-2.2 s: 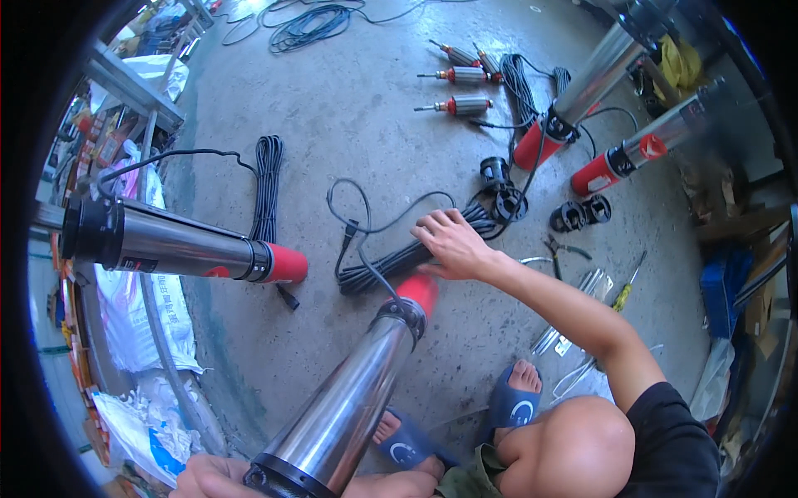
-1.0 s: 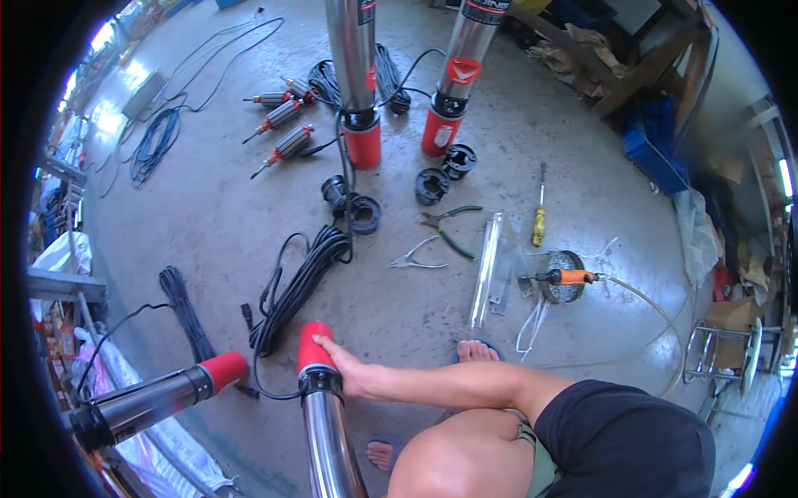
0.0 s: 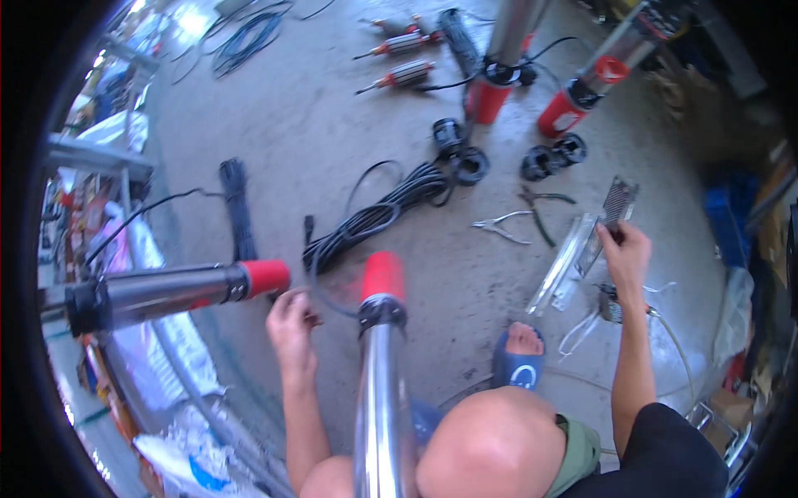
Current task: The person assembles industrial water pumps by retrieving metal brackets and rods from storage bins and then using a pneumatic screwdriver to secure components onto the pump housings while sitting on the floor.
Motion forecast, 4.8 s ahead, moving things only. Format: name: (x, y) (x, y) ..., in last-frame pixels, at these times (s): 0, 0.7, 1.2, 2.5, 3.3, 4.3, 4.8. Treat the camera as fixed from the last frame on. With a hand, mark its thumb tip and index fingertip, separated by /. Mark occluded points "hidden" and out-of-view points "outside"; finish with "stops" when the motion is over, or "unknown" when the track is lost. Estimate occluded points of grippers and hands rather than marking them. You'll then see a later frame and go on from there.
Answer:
steel pump with red base: (383, 386) (379, 384) (380, 383) (257, 291) (349, 250) (339, 260) (338, 258)
perforated metal strainer strip: (611, 222) (368, 297) (366, 300) hidden (354, 301) (333, 305) (331, 300)
left hand: (301, 299)/(303, 290) (341, 321)/(359, 298) (365, 357)/(366, 314) (328, 289)/(324, 276) (379, 274)/(378, 283) (409, 285)/(358, 279) (402, 283)/(364, 274)
right hand: (599, 234)/(603, 234) (414, 313)/(398, 288) (419, 322)/(397, 304) (356, 299)/(329, 252) (376, 283)/(392, 260) (379, 274)/(383, 260) (385, 266)/(390, 261)

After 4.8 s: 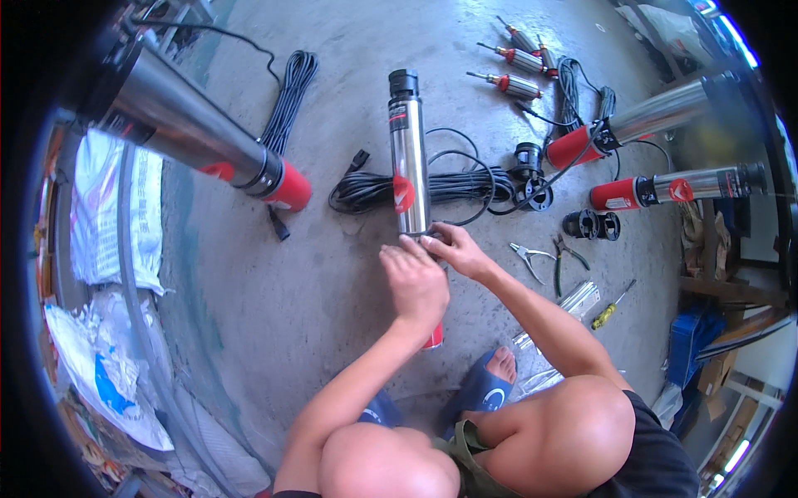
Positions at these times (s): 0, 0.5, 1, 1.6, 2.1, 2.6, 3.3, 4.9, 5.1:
orange pneumatic screwdriver: (591, 366) (591, 366) (591, 366) (591, 366) (591, 366) (591, 366) (589, 364) (504, 228) (504, 228)
left hand: (434, 265)/(404, 237) (429, 247)/(412, 235) (430, 252)/(410, 232) (433, 252)/(415, 233) (430, 251)/(413, 231) (426, 253)/(415, 228) (413, 254)/(410, 234) (428, 249)/(410, 230) (429, 249)/(411, 230)
right hand: (426, 240)/(425, 238) (501, 282)/(504, 276) (575, 377)/(578, 380) (499, 289)/(501, 289) (433, 241)/(436, 235) (432, 243)/(431, 233) (590, 355)/(577, 357) (474, 215)/(485, 198) (474, 217)/(487, 200)

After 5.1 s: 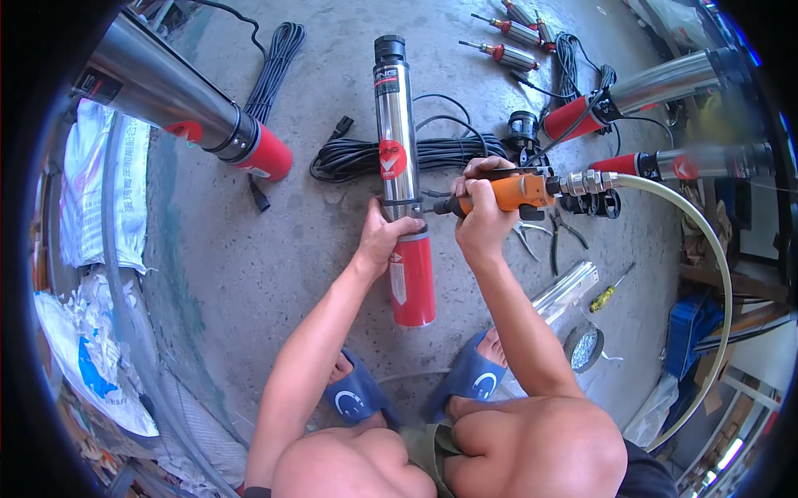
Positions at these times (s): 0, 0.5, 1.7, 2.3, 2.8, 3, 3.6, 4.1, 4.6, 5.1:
orange pneumatic screwdriver: (503, 193) (495, 191) (603, 219) (614, 393) (629, 389) (659, 370) (710, 255) (535, 252) (501, 206) (516, 203)
left hand: (419, 221)/(400, 201) (419, 223)/(400, 203) (415, 222)/(386, 194) (573, 349)/(573, 350) (592, 347)/(591, 346) (607, 309)/(604, 312) (485, 209)/(502, 211) (427, 230)/(435, 237) (363, 202)/(373, 214) (356, 189)/(367, 202)
right hand: (469, 182)/(483, 164) (464, 180)/(479, 163) (496, 211)/(508, 196) (555, 385)/(567, 377) (576, 384)/(591, 378) (608, 367)/(622, 360) (620, 248)/(638, 219) (477, 244)/(494, 226) (468, 207)/(481, 193) (452, 204)/(466, 190)

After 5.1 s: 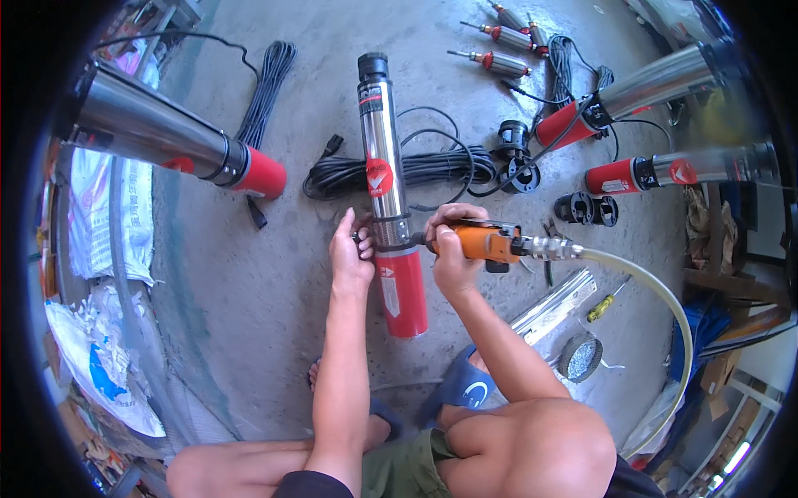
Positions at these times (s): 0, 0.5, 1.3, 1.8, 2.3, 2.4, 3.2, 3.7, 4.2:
steel pump with red base: (388, 199) (396, 209) (399, 197) (399, 197) (399, 197) (399, 197) (397, 210) (395, 216) (403, 226)
perforated metal strainer strip: (393, 233) (410, 263) stops
orange pneumatic screwdriver: (481, 243) (544, 258) (536, 158) (527, 141) (481, 109) (468, 97) (468, 77) (461, 76) (512, 119)
left hand: (352, 209)/(363, 221) (413, 235)/(397, 240) (347, 178)/(362, 174) (384, 154)/(401, 160) (390, 118)/(395, 127) (386, 115)/(391, 119) (337, 167)/(343, 160) (332, 147)/(347, 154) (400, 130)/(407, 135)
right hand: (440, 226)/(453, 213) (515, 243)/(530, 222) (485, 142)/(502, 115) (488, 127)/(500, 100) (440, 98)/(448, 78) (429, 87)/(435, 72) (431, 71)/(438, 60) (430, 68)/(433, 63) (479, 103)/(489, 89)

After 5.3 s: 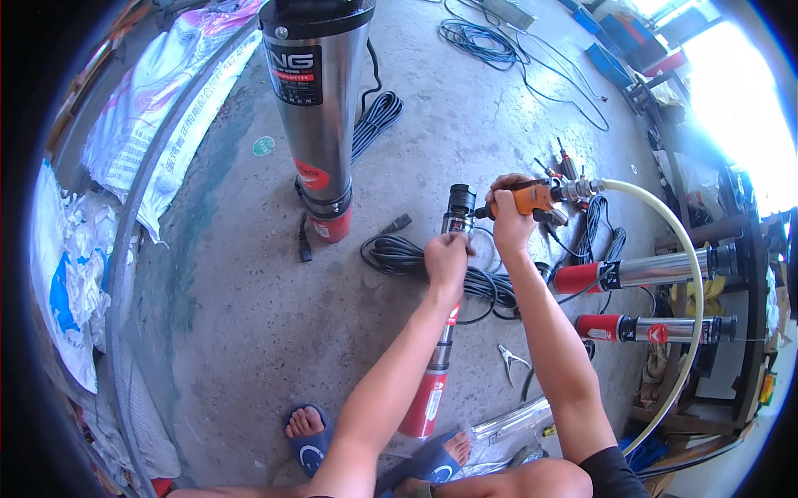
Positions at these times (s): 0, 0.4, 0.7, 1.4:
steel pump with red base: (450, 317) (446, 307) (444, 306) (422, 308)
orange pneumatic screwdriver: (529, 199) (516, 195) (514, 189) (591, 336)
left hand: (466, 239)/(466, 241) (459, 324)/(426, 289) (454, 321)/(426, 288) (435, 337)/(401, 295)
right hand: (500, 192)/(504, 185) (486, 191)/(489, 187) (483, 188)/(484, 186) (568, 316)/(574, 298)

